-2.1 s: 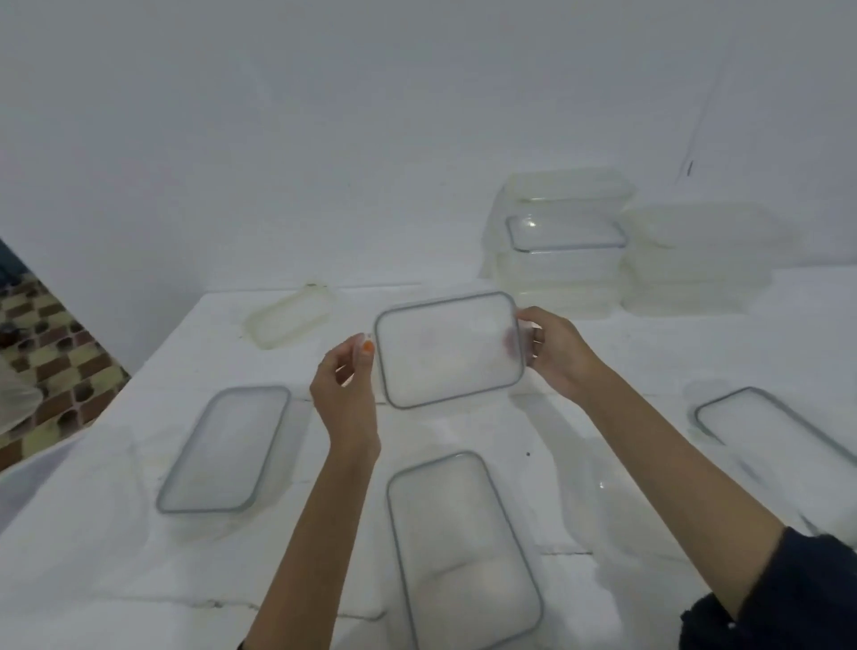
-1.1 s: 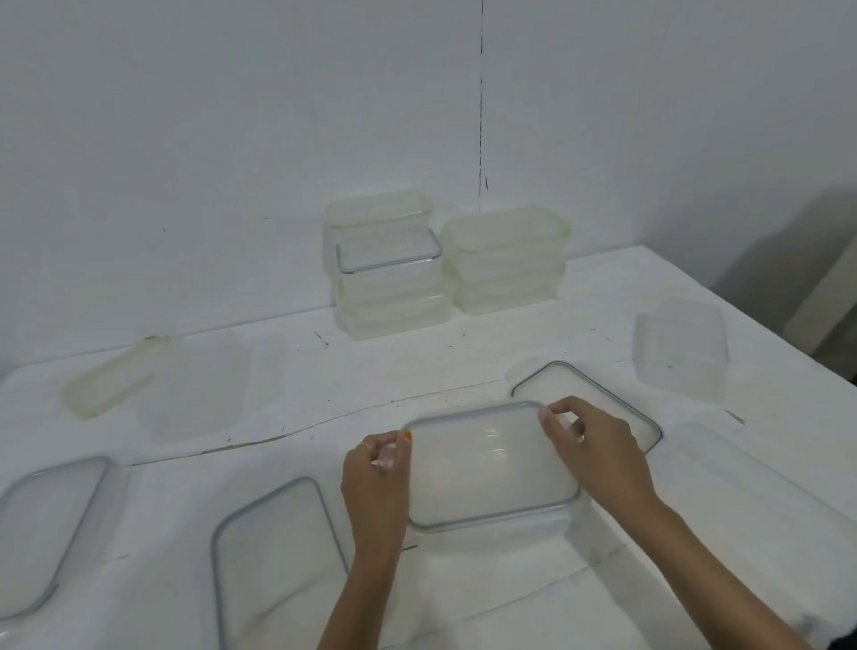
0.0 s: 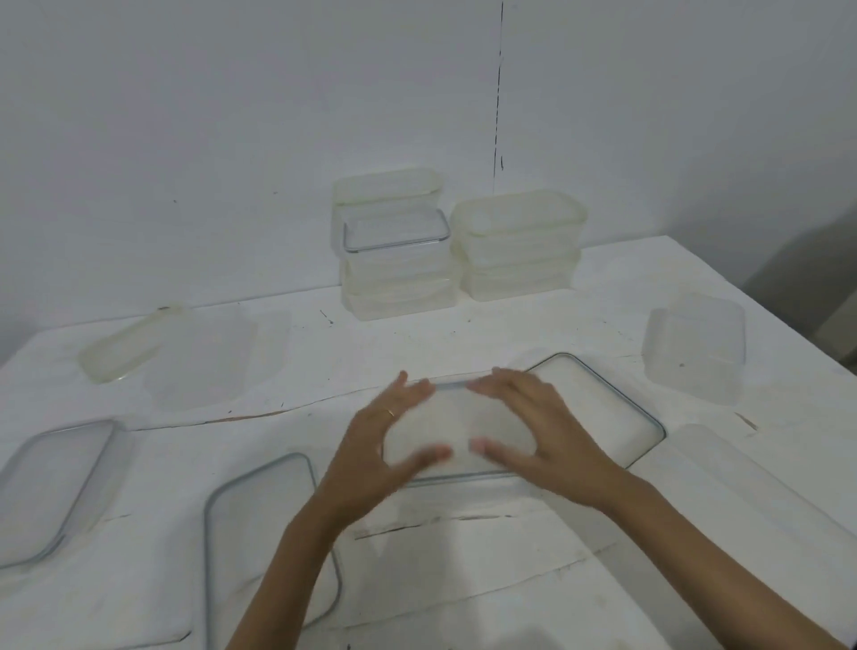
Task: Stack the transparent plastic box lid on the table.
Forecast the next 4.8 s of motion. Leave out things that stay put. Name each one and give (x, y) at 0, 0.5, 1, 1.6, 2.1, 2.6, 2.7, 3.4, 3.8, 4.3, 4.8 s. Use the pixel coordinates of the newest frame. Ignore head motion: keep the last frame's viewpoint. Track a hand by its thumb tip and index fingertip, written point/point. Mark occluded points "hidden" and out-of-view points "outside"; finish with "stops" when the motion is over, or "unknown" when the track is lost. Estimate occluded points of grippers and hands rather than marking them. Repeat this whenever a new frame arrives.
clear lid with gray seal: (458, 432) (455, 429) (429, 410) (436, 409) (437, 399) (445, 394) (437, 391) (433, 381) (437, 393) stops
clear plastic box: (458, 456) (457, 460) (432, 437) (442, 433) (443, 424) (450, 420) (442, 417) (436, 406) (439, 414) stops
left hand: (454, 447)/(436, 381) (462, 489)/(446, 413) (444, 443)/(430, 407) (456, 482)/(424, 389) (458, 472)/(428, 386) (439, 445)/(439, 371) (431, 446)/(427, 358) (447, 424)/(410, 380) (442, 482)/(437, 394) (447, 463)/(435, 392) (456, 416)/(458, 400)
right hand: (472, 438)/(468, 380) (460, 489)/(457, 409) (481, 442)/(448, 407) (441, 489)/(429, 395) (437, 470)/(428, 390) (481, 400)/(467, 363) (447, 452)/(448, 370) (463, 424)/(445, 366) (456, 430)/(441, 375) (439, 462)/(438, 391) (532, 394)/(489, 351)

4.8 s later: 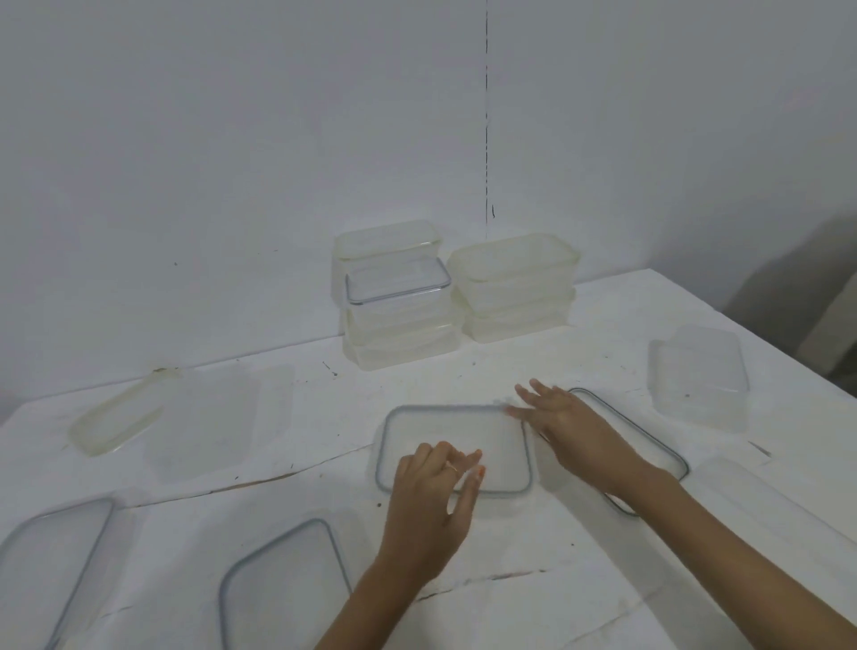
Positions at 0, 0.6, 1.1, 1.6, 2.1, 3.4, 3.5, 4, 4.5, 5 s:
clear lid with gray seal: (455, 449) (463, 420) (529, 241) (519, 223) stops
clear plastic box: (455, 468) (464, 445) (529, 268) (519, 244) stops
small clear plastic box: (699, 375) (699, 375) (699, 375) hidden hidden (690, 366) (686, 355) (565, 332) (455, 431) (443, 486)
left hand: (480, 468)/(479, 450) (396, 408)/(379, 394) (458, 238)/(448, 240) (472, 226)/(472, 226) (489, 198)/(468, 184) (678, 326)/(671, 340) (671, 307)/(668, 320) (545, 280)/(540, 292) (382, 408)/(416, 408) (395, 474)/(391, 457)
right hand: (548, 437)/(502, 396) (525, 415)/(532, 392) (588, 232)/(589, 212) (562, 217)/(562, 211) (578, 190)/(560, 207) (743, 347)/(733, 365) (736, 324)/(721, 325) (645, 307)/(620, 303) (515, 396)/(509, 397) (488, 456)/(474, 427)

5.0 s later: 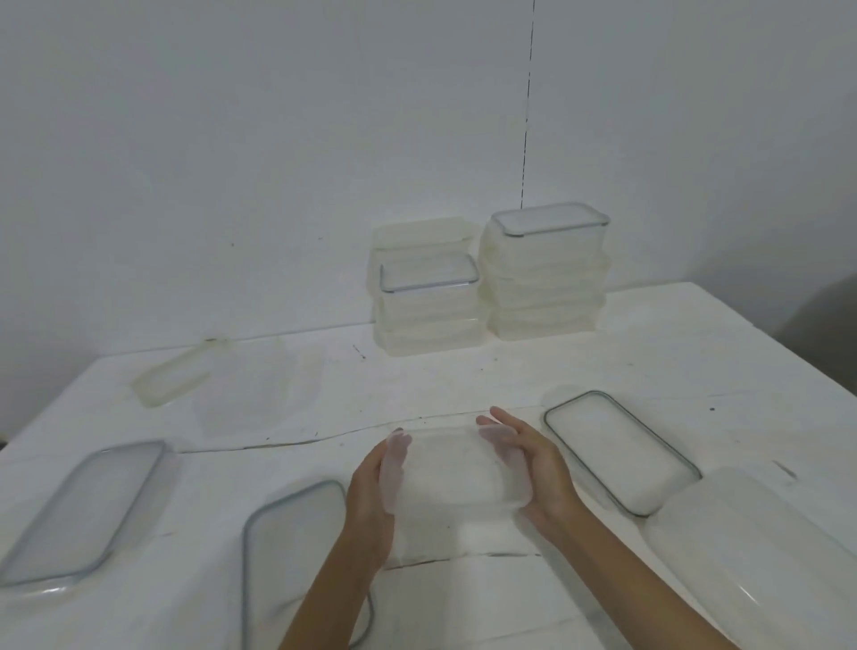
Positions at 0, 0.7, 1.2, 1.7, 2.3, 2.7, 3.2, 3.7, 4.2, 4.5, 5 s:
clear lid with yellowish seal: (178, 374) (178, 374) (178, 374) (184, 373) (165, 332) (268, 354) (430, 435) (458, 469) (463, 473) (456, 449) (448, 435)
left hand: (407, 447)/(406, 432) (268, 423)/(270, 409) (70, 387)/(84, 384) (131, 385)/(129, 391) (125, 347)/(123, 344) (206, 344)/(212, 332) (374, 397)/(371, 400) (401, 431)/(402, 430) (403, 429)/(406, 429) (401, 411)/(404, 411) (455, 485)/(448, 416)
right hand: (497, 441)/(487, 413) (397, 382)/(374, 380) (223, 317)/(223, 326) (230, 345)/(236, 346) (212, 313)/(222, 310) (310, 319)/(312, 320) (480, 387)/(471, 391) (514, 422)/(500, 415) (521, 428)/(510, 420) (510, 410)/(500, 404) (458, 484)/(463, 408)

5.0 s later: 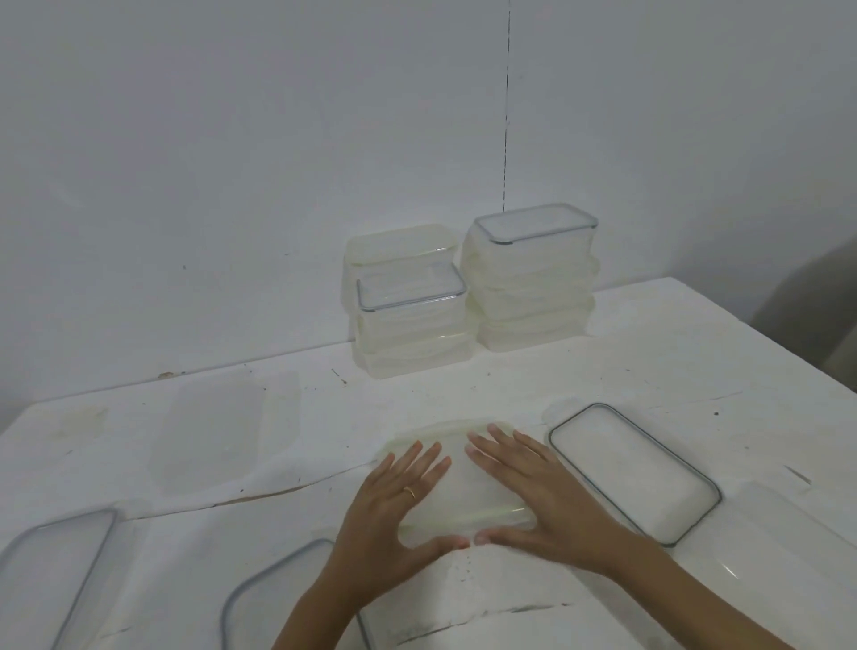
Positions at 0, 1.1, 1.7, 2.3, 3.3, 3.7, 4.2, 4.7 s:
small clear plastic box: (455, 493) (457, 475) (456, 471) (464, 468) (464, 449) (431, 314) (396, 229) (392, 223)
clear lid with yellowish seal: (453, 476) (456, 455) (455, 449) (466, 448) (464, 430) (428, 286) (390, 200) (388, 194)
left hand: (468, 536)/(451, 453) (480, 543)/(462, 429) (472, 519)/(465, 430) (461, 498)/(456, 428) (457, 476)/(416, 408) (419, 341)/(370, 280) (381, 237)/(344, 203) (376, 244)/(319, 195)
right hand: (471, 533)/(467, 442) (465, 524)/(463, 424) (456, 510)/(472, 430) (481, 492)/(480, 422) (463, 480)/(498, 405) (441, 336)/(475, 262) (423, 243)/(430, 193) (427, 235)/(459, 172)

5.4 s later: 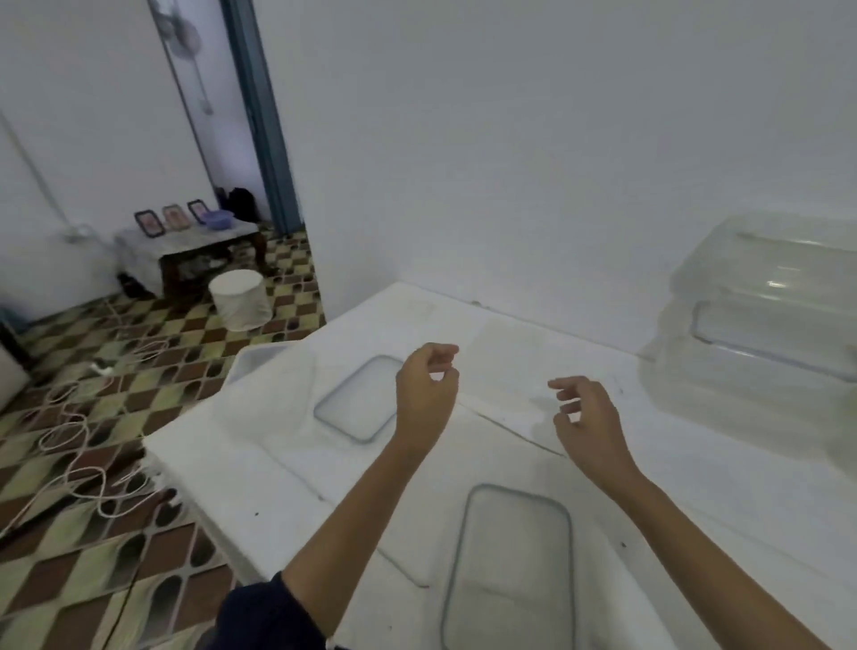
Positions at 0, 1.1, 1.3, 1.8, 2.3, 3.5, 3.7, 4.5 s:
clear plastic box: (268, 391) (271, 382) (287, 360) (477, 364) (707, 523) (727, 570) stops
clear lid with gray seal: (512, 574) (512, 574) (512, 574) (512, 574) (512, 574) (512, 574) (510, 579) (586, 492)
left hand: (446, 370)/(456, 350) (241, 408)/(227, 426) (246, 385)/(235, 395) (418, 352)/(417, 352) (633, 463)/(625, 459) (463, 515)/(443, 505) (466, 514)/(447, 543) (531, 443)/(533, 445)
right hand: (564, 415)/(549, 386) (310, 343)/(304, 344) (336, 329)/(332, 331) (541, 365)/(547, 362) (821, 578)/(833, 602) (563, 558)/(590, 533) (567, 557)/(589, 541) (654, 546)/(655, 544)

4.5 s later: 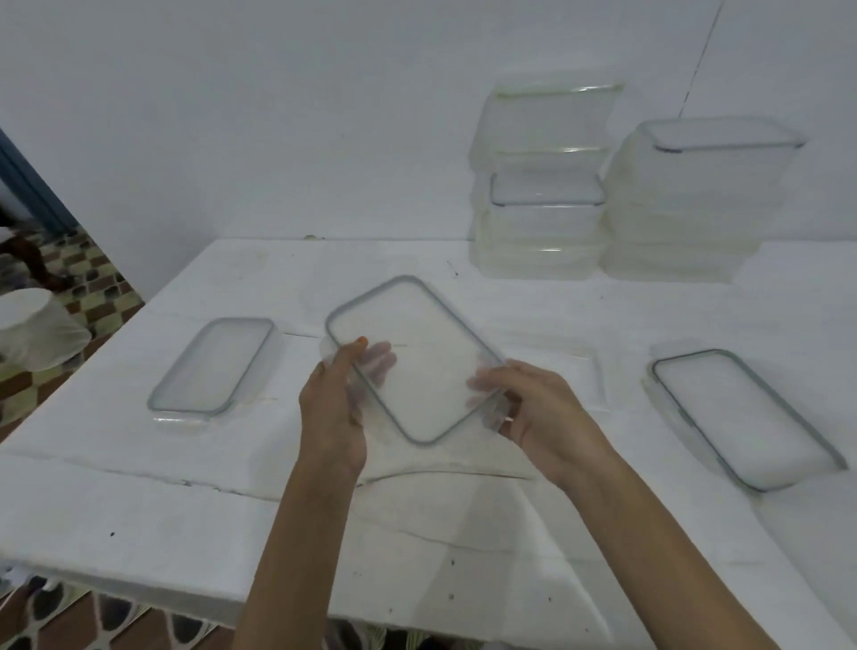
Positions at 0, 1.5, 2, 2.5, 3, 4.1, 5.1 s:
clear plastic box: (542, 371) (542, 371) (542, 371) (542, 371) (542, 371) (535, 345) (543, 341)
clear lid with gray seal: (416, 359) (546, 362) (543, 365) (546, 371) (550, 364) (538, 331) (547, 329)
left hand: (362, 339)/(364, 340) (478, 319)/(476, 329) (487, 313)/(491, 312) (486, 316)/(493, 309) (488, 309)/(493, 305) (543, 356)/(552, 335) (535, 382)/(532, 325)
right hand: (478, 377)/(478, 376) (601, 318)/(603, 337) (605, 323)/(597, 326) (604, 328)/(599, 335) (610, 323)/(610, 326) (631, 360)/(586, 326) (526, 384)/(543, 321)

